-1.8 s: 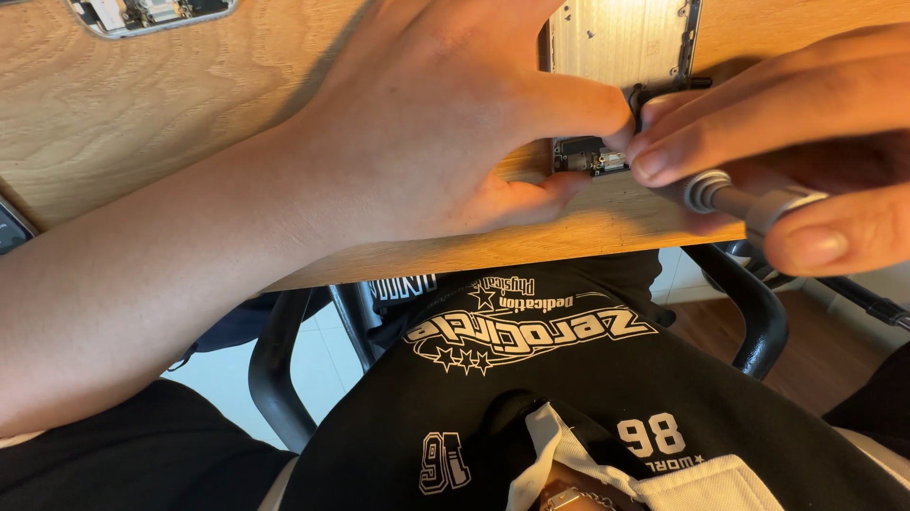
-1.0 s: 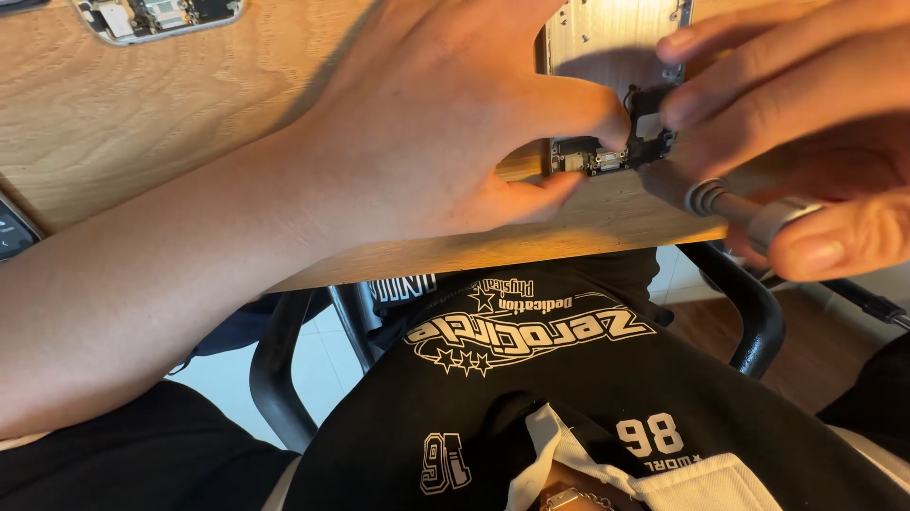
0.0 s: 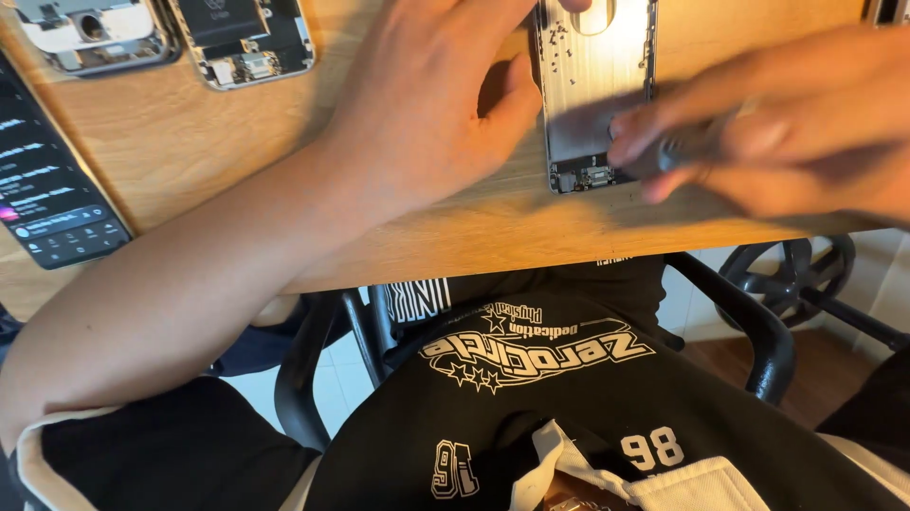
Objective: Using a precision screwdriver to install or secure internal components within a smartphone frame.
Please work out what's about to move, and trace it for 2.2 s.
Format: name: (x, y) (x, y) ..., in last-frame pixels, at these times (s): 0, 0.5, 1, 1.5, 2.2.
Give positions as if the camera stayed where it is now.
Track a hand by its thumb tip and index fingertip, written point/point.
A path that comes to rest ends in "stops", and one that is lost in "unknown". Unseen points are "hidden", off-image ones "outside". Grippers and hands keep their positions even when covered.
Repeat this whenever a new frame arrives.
silver precision screwdriver: (674, 150) (631, 26) (689, 21) (677, 34) (693, 111)
left hand: (502, 62)/(560, 7) (532, 75)/(549, 56) (566, 102)/(575, 87) (576, 102)/(583, 91) (555, 137)/(583, 123)
right hand: (731, 149)/(638, 138) (608, 87)/(596, 43) (619, 69)/(622, 29) (597, 78)/(641, 57) (665, 159)/(732, 86)

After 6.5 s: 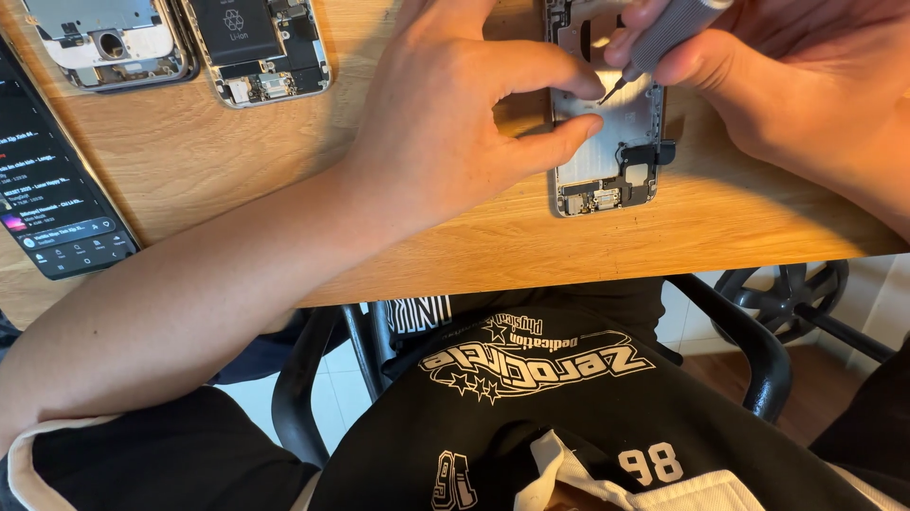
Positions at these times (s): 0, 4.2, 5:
silver precision screwdriver: (680, 23) (654, 230) (623, 232)
right hand: (654, 41)/(638, 41) (709, 278)/(636, 211) (677, 278)/(650, 267)

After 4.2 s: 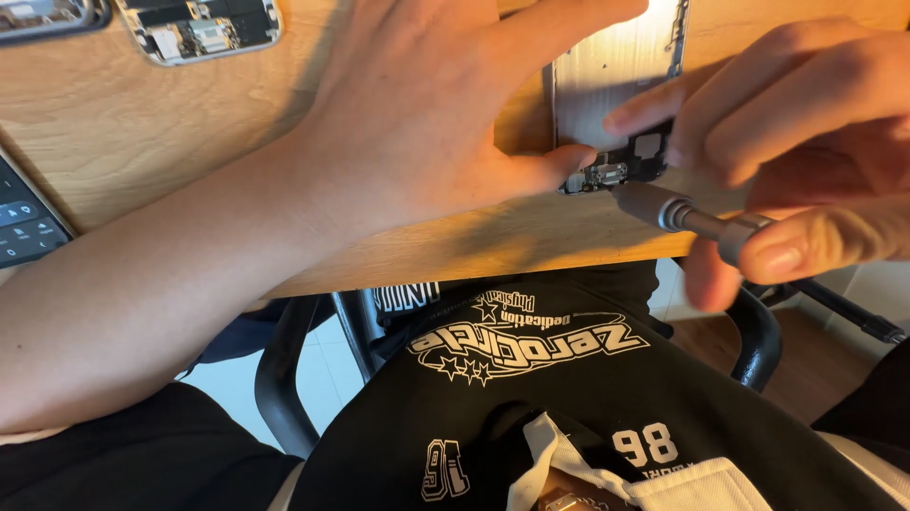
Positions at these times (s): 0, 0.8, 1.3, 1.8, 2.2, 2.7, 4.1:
silver precision screwdriver: (674, 214) (643, 220) (666, 80) outside outside outside (746, 21)
right hand: (734, 268)/(655, 192) (705, 275)/(674, 262) unknown

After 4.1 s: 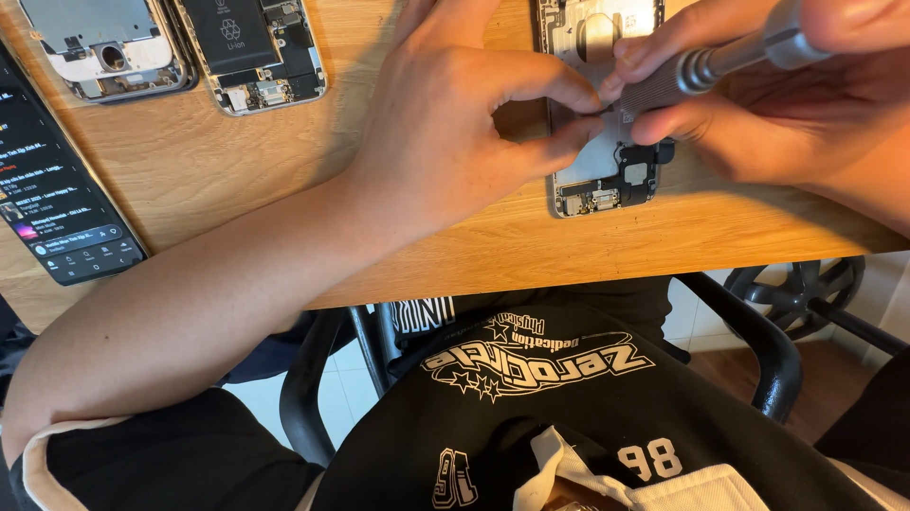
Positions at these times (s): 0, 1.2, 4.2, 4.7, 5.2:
silver precision screwdriver: (695, 71) (703, 120) hidden hidden (671, 5)
left hand: (597, 121)/(591, 102) (581, 166)/(604, 58) (584, 185)/outside (592, 88)/(596, 47) (603, 80)/(586, 69)
right hand: (633, 135)/(685, 31) (653, 164)/(654, 149) unknown

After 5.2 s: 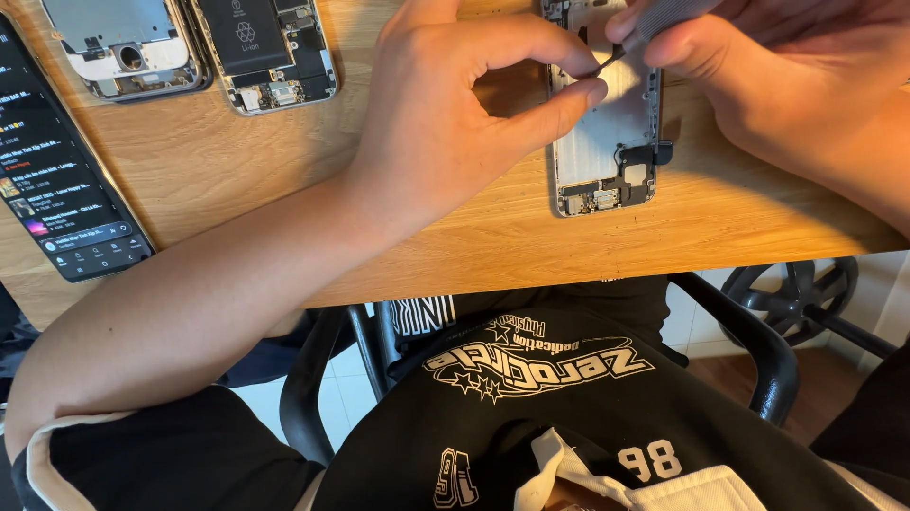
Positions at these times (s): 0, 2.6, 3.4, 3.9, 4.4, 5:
silver precision screwdriver: (667, 14) hidden hidden hidden (701, 245) (662, 28)
left hand: (603, 83)/(588, 73) (593, 151)/(602, 49) (581, 160)/(599, 52) (580, 159)/(600, 47) (573, 161)/(599, 49) (576, 165)/(556, 7)

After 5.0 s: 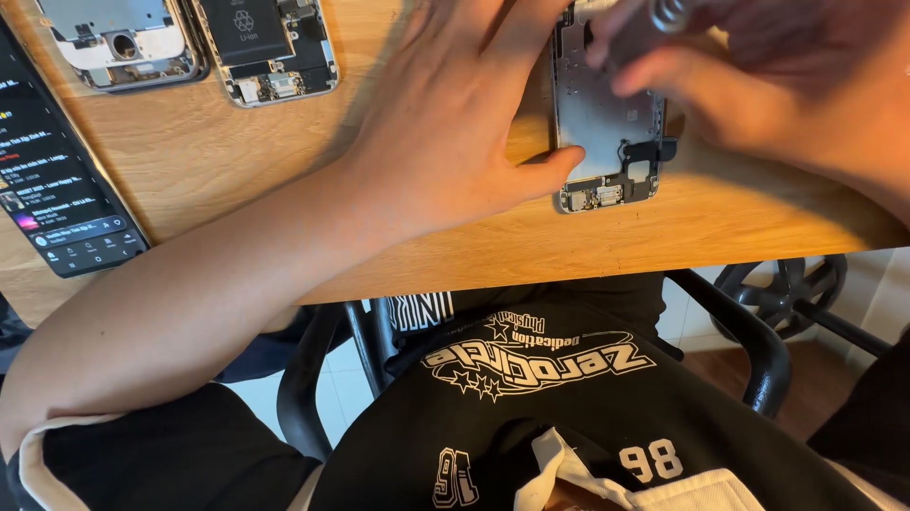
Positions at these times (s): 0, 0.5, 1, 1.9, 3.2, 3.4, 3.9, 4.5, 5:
silver precision screwdriver: (665, 17) (627, 13) outside outside (721, 80) (691, 171) (689, 191) (686, 224) (686, 218)
left hand: (577, 155)/outside (575, 156)/outside (589, 98)/(578, 30) (599, 90)/(587, 65) (600, 156)/(621, 8) (593, 177)/(620, 14) (581, 174)/(611, 25) (591, 186)/(609, 33) (587, 182)/(610, 36)
right hand: (617, 63)/(641, 47) (584, 57)/(577, 44) (655, 14)/(639, 13) (669, 12)/outside (672, 136)/(650, 91) (792, 172)/(748, 141) unknown

